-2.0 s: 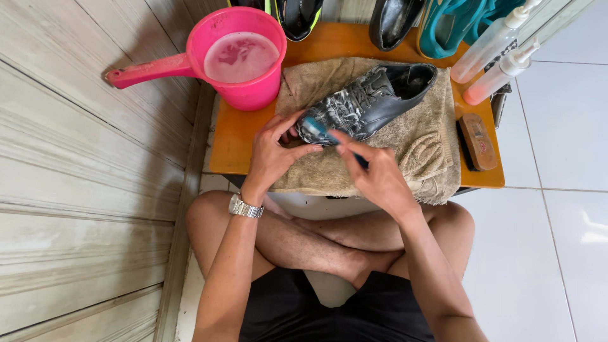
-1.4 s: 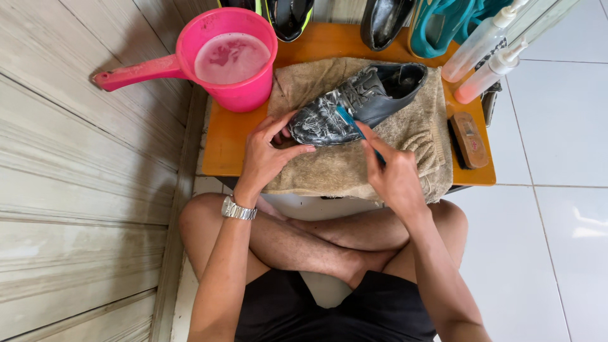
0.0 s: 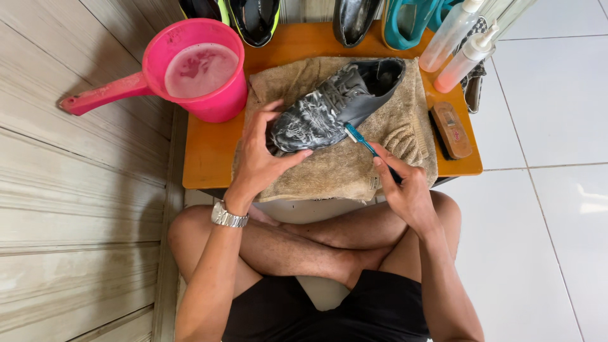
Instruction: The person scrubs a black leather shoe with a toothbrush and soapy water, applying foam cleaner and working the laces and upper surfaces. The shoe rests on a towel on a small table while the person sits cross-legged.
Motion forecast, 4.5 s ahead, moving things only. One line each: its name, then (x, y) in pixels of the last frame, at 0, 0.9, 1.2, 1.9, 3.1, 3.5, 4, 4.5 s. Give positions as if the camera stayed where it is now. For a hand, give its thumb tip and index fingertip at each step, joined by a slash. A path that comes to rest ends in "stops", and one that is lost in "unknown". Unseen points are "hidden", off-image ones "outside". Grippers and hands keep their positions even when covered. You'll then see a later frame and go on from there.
black lace-up leather shoe: (334, 105) (310, 102) (309, 98) (307, 95) (310, 100) (309, 99) (309, 97) (308, 91)
blue toothbrush: (371, 149) (349, 131) (339, 131) (353, 114) (349, 110) (331, 124) (334, 140) (346, 129)
left hand: (310, 153)/(284, 113) (273, 131)/(238, 95) (271, 129)/(237, 99) (262, 127)/(243, 104) (272, 135)/(248, 102) (272, 133)/(249, 103) (264, 132)/(245, 111) (261, 117)/(244, 107)
right hand: (381, 164)/(372, 151) (358, 146)/(347, 138) (348, 141)/(342, 130) (357, 130)/(354, 120) (355, 120)/(354, 111) (336, 136)/(331, 128) (338, 152)/(331, 142) (346, 147)/(342, 137)

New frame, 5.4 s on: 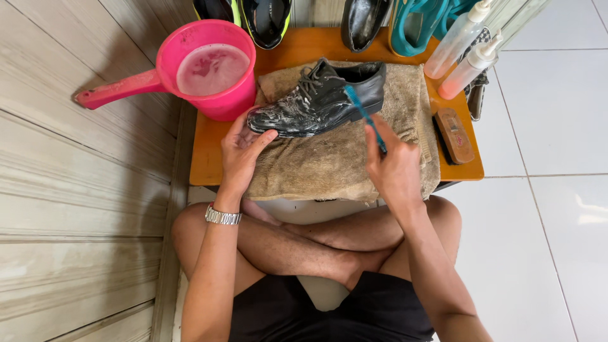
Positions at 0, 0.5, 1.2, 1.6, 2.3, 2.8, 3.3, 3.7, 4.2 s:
blue toothbrush: (365, 116) (365, 101) (360, 126) (329, 130) (356, 116) (363, 106) (375, 117) (373, 121) (374, 110)
right hand: (369, 130)/(370, 120) (368, 111)/(366, 105) (360, 137)/(356, 129) (334, 140)/(333, 135) (364, 129)/(364, 123) (369, 113)/(371, 109) (377, 129)/(373, 122) (374, 133)/(371, 124) (376, 121)/(373, 115)

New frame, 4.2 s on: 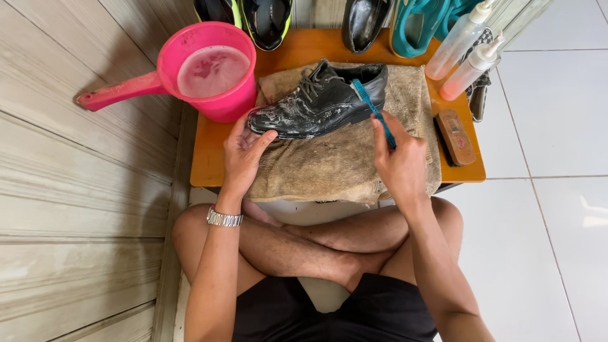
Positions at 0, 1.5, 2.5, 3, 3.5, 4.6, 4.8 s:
blue toothbrush: (374, 112) (387, 130) (452, 136) (499, 141) (493, 142) (440, 139) (438, 139)
pump bottle with pink liquid: (467, 72) (467, 72) (467, 72) (483, 58) (472, 61) (408, 129) (409, 129)
left hand: (275, 132)/(258, 106) (284, 149)/(258, 109) (384, 136)/(389, 123) (500, 70)/(487, 42) (480, 64)/(484, 36) (412, 134)/(446, 97) (412, 133)/(445, 98)
right hand: (376, 123)/(373, 117) (392, 143)/(386, 146) (455, 154)/(430, 157) (499, 157)/(472, 155) (493, 158)/(467, 157) (445, 157)/(433, 144) (444, 158)/(430, 146)

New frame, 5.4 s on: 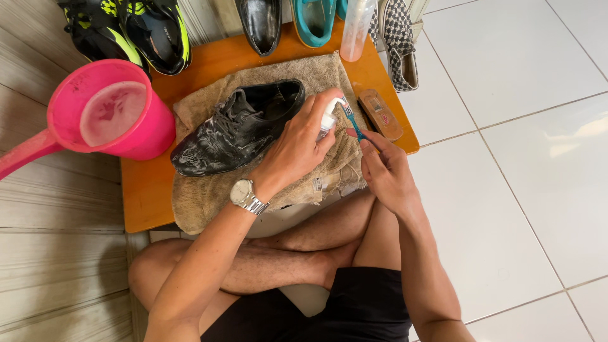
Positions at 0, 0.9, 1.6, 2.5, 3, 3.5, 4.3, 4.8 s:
black lace-up leather shoe: (237, 128) (237, 128) (237, 128) (235, 133) (242, 130) (244, 127) (235, 104) (231, 116)
blue toothbrush: (355, 126) (390, 121) (387, 125) (107, 109) (111, 98) (85, 87) (298, 120) (270, 135)
pump bottle with pink liquid: (327, 123) (370, 51) (368, 58) stops
left hand: (329, 127)/(342, 90) (381, 58)/(379, 32) (350, 80)/(349, 57) (216, 180)/(153, 136) (222, 178)/(175, 135) (220, 178)/(181, 136) (221, 139)/(181, 123) (201, 154)/(169, 131)
right hand: (366, 143)/(353, 136) (396, 138)/(382, 124) (392, 141)/(377, 142) (105, 104)/(115, 102) (113, 91)/(140, 99) (93, 77)/(133, 96) (315, 137)/(301, 142) (283, 147)/(271, 139)

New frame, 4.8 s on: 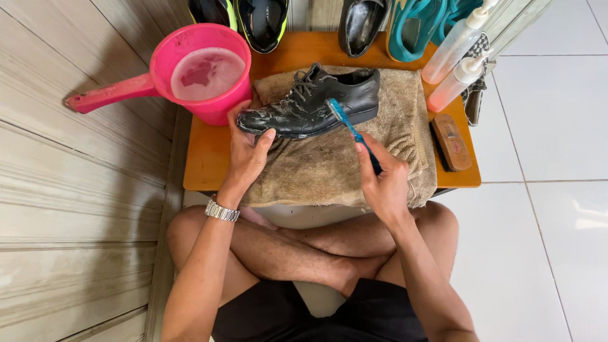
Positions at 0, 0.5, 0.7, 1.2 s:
blue toothbrush: (352, 132) (340, 137) (344, 131) (355, 130)
right hand: (362, 146)/(352, 135) (344, 150)/(341, 140) (349, 149)/(346, 139) (363, 145)/(362, 137)

